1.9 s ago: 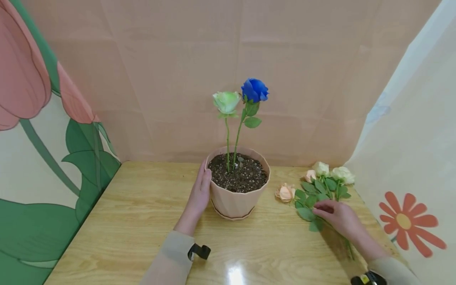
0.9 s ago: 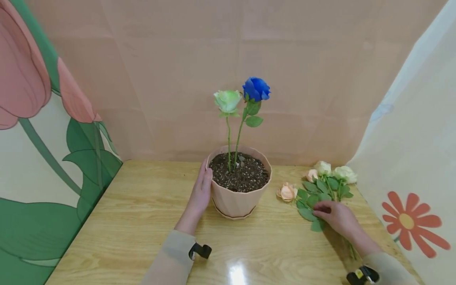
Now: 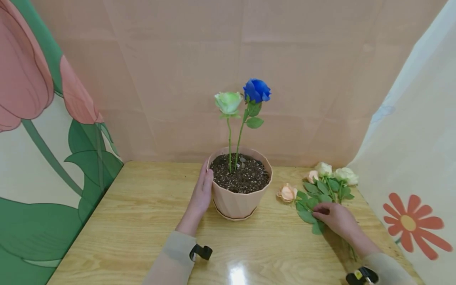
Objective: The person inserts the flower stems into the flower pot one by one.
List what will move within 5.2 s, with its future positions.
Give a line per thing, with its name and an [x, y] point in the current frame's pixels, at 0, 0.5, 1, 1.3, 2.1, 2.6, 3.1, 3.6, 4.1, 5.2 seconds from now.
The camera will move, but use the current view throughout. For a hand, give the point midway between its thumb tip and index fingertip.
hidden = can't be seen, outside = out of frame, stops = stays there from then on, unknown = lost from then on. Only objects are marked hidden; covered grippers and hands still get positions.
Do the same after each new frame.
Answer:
peach rose: [306, 207] [308, 202] [310, 188] [313, 180] [317, 162] [319, 141] [316, 113] [293, 106] [274, 110] [267, 113]
right hand: [320, 213] [322, 206] [323, 194] [325, 187] [329, 173] [327, 153] [319, 128] [295, 121] [278, 124] [273, 124]

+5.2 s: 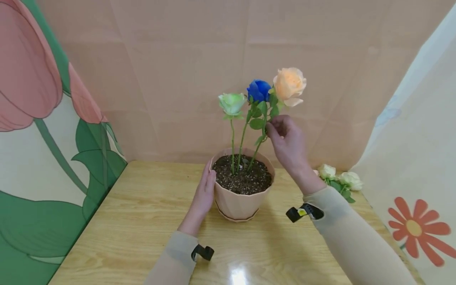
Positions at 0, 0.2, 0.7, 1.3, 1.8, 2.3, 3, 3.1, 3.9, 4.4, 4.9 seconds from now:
peach rose: [271, 114] [269, 117] [265, 121] [262, 123] [267, 126] [264, 129] [260, 128] [260, 129] [264, 129] [262, 132] [248, 130]
right hand: [276, 125] [274, 127] [272, 131] [267, 134] [266, 143] [262, 149] [261, 150] [260, 150] [264, 149] [261, 151] [252, 150]

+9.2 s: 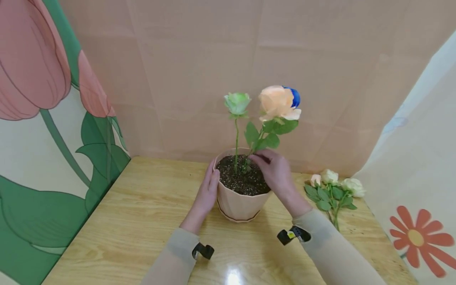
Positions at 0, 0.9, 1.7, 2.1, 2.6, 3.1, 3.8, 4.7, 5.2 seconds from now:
peach rose: [264, 130] [252, 124] stops
blue rose: [274, 128] [274, 128] [281, 131] [280, 131] [284, 115] [270, 118] [264, 122] stops
right hand: [259, 158] [254, 156] [271, 152] [270, 146] [274, 136] [266, 141] [262, 144] [267, 148] [275, 152]

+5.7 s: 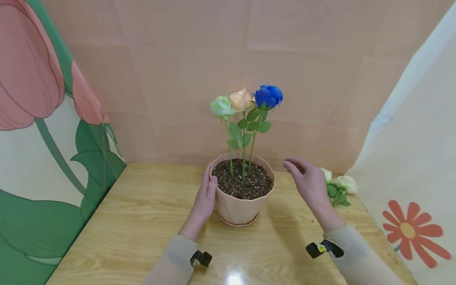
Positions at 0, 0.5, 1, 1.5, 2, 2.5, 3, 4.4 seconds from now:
large cream-white rose: [339, 198] [339, 198] [339, 198] [339, 198] [339, 198] [335, 199] [336, 198] [342, 181]
right hand: [294, 161] [314, 169] [336, 180] [343, 192] [343, 205] [340, 210] [339, 213] [346, 197]

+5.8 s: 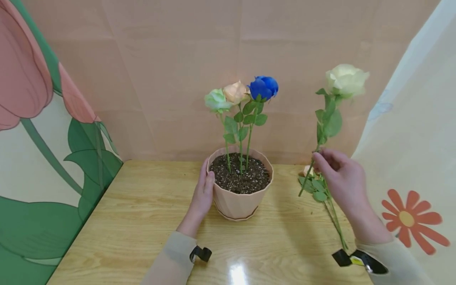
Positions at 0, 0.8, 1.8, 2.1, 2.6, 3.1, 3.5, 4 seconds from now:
large cream-white rose: [326, 124] [289, 103] [241, 116] [238, 121] [237, 124] stops
right hand: [322, 156] [283, 138] [245, 145] [244, 149] [243, 154] stops

